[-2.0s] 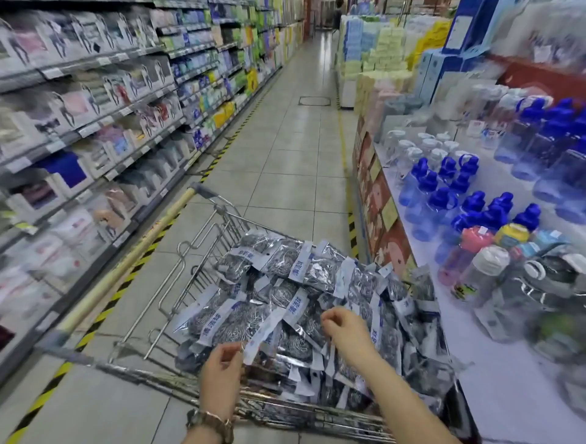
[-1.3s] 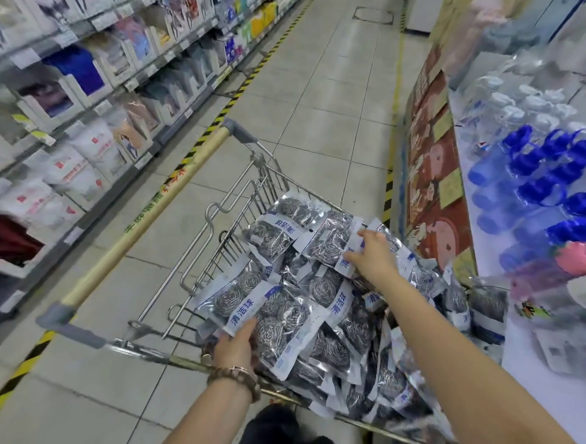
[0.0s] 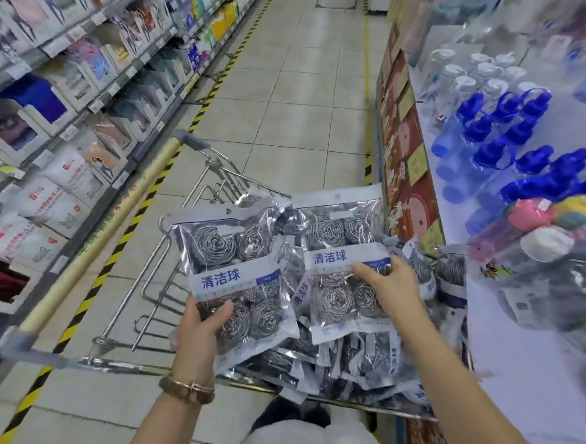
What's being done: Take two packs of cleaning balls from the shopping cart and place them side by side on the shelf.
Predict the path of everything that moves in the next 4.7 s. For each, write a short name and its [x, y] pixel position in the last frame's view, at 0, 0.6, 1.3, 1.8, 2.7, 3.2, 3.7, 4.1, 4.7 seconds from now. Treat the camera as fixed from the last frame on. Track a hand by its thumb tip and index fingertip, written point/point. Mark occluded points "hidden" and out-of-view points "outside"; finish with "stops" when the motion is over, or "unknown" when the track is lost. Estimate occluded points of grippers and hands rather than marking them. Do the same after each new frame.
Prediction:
pack of steel cleaning balls: [233, 279] [356, 317] outside hidden hidden outside outside outside hidden
pack of steel cleaning balls: [346, 263] [456, 391] outside hidden hidden hidden hidden hidden hidden
left hand: [233, 304]/[221, 277] [338, 327]/[342, 303] outside outside outside outside outside outside outside
right hand: [351, 264]/[363, 261] [457, 394]/[480, 405] outside unknown

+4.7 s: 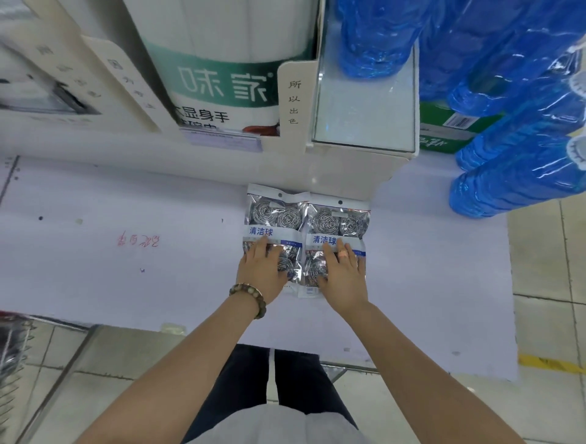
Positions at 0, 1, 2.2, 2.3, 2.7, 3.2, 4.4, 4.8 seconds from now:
pack of steel cleaning balls: hidden hidden outside outside outside outside outside [25, 325]
pack of steel cleaning balls: hidden hidden outside outside outside outside outside [92, 334]
left hand: [286, 268]/[281, 242] outside outside outside outside outside outside [4, 332]/outside
right hand: [318, 272]/[326, 239] outside outside outside outside outside outside [109, 312]/[144, 311]

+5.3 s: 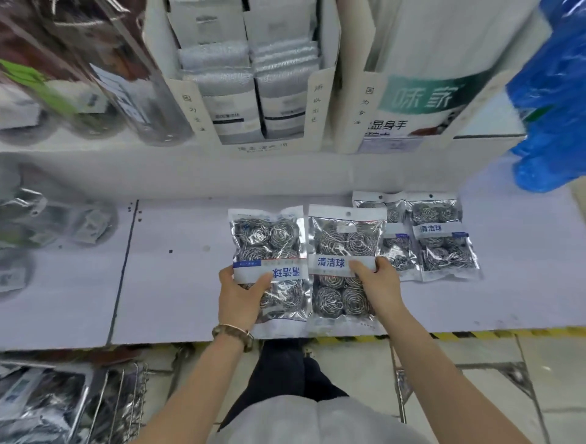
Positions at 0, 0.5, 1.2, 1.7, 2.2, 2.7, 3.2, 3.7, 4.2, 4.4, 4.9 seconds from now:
pack of steel cleaning balls: [269, 271] [279, 242] [283, 239] [281, 260] [286, 232] [280, 241] [280, 241] [277, 236] stops
pack of steel cleaning balls: [345, 268] [334, 230] [333, 228] [332, 212] [332, 212] [330, 224] [331, 228] [330, 226] [325, 234] [325, 234] hidden
left hand: [269, 274]/[243, 267] [276, 241]/[256, 235] [281, 234]/[262, 233] [286, 251]/[286, 221] [288, 242]/[257, 228] [280, 245]/[250, 229] [304, 266]/[295, 233] [298, 250]/[289, 228] [212, 287]/[191, 273] [159, 338]/[127, 327] outside
right hand: [350, 260]/[359, 267] [338, 227]/[346, 233] [335, 225]/[359, 211] [308, 244]/[302, 222] [304, 244]/[317, 244] [323, 252]/[324, 222] [322, 260]/[327, 226] [321, 248]/[322, 217] [247, 255]/[236, 232] [195, 291]/[180, 269] outside/[6, 424]

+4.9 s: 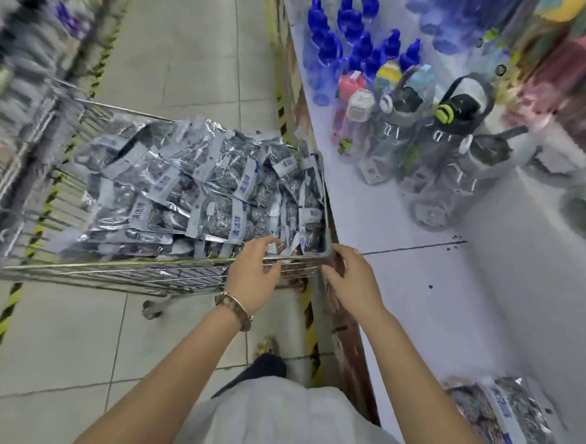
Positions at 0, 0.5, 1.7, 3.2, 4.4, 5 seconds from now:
pack of steel cleaning balls: [234, 220] [234, 220] [227, 210] [259, 202] [400, 276] [436, 266]
pack of steel cleaning balls: [247, 181] [247, 181] [239, 181] [332, 228] [464, 353] [470, 342]
left hand: [278, 257]/[275, 234] [215, 219]/[210, 202] [214, 200]/[216, 227] [251, 163]/[246, 182] [429, 241]/[407, 256] [467, 242]/[443, 248]
right hand: [325, 263]/[330, 240] [272, 211]/[279, 198] [230, 183]/[250, 161] [344, 213]/[351, 226] [493, 355]/[483, 369] [490, 345]/[484, 359]

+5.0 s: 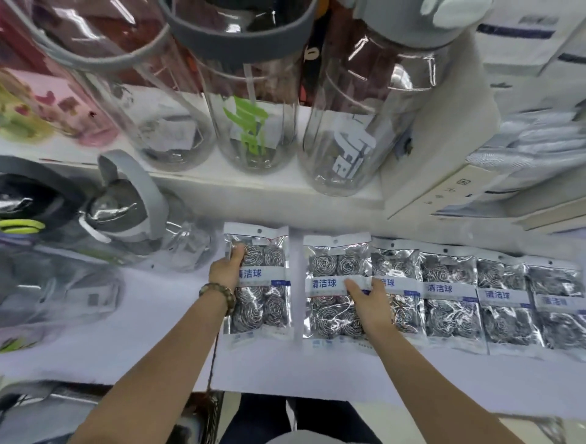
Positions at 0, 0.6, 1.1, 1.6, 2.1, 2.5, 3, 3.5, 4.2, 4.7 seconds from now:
pack of steel cleaning balls: [258, 280] [260, 278] [263, 277] [272, 274] stops
pack of steel cleaning balls: [338, 287] [319, 280] [326, 280] [333, 280] [335, 277] [337, 285] stops
left hand: [242, 242]/[241, 270] [248, 245]/[233, 250] [285, 316]/[277, 269] [295, 312]/[289, 267] [291, 295]/[289, 276] [249, 347]/[248, 332] outside outside outside outside
right hand: [347, 280]/[355, 286] [328, 280]/[354, 263] [302, 313]/[314, 271] [312, 309]/[324, 269] [319, 305]/[320, 270] [289, 341]/[280, 306] outside outside outside outside

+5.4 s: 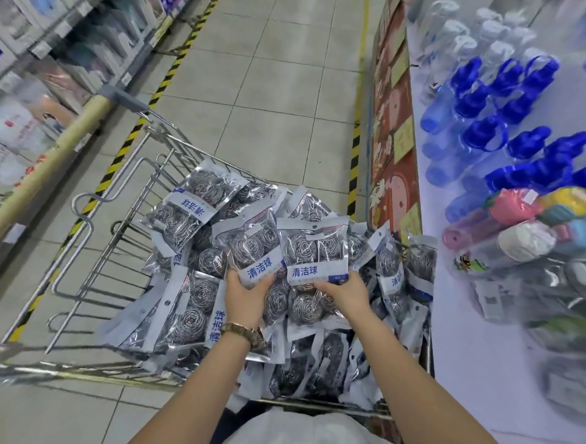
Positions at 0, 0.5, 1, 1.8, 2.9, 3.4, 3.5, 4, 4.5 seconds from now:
pack of steel cleaning balls: [256, 264] [256, 272] [300, 324] outside outside outside outside outside outside
pack of steel cleaning balls: [316, 270] [337, 295] [382, 398] outside outside hidden outside outside outside
left hand: [271, 274]/[254, 278] [249, 283]/[241, 270] [286, 332]/[284, 320] outside outside outside outside outside outside
right hand: [313, 282]/[333, 276] [334, 304]/[360, 303] [373, 405]/[411, 418] outside unknown

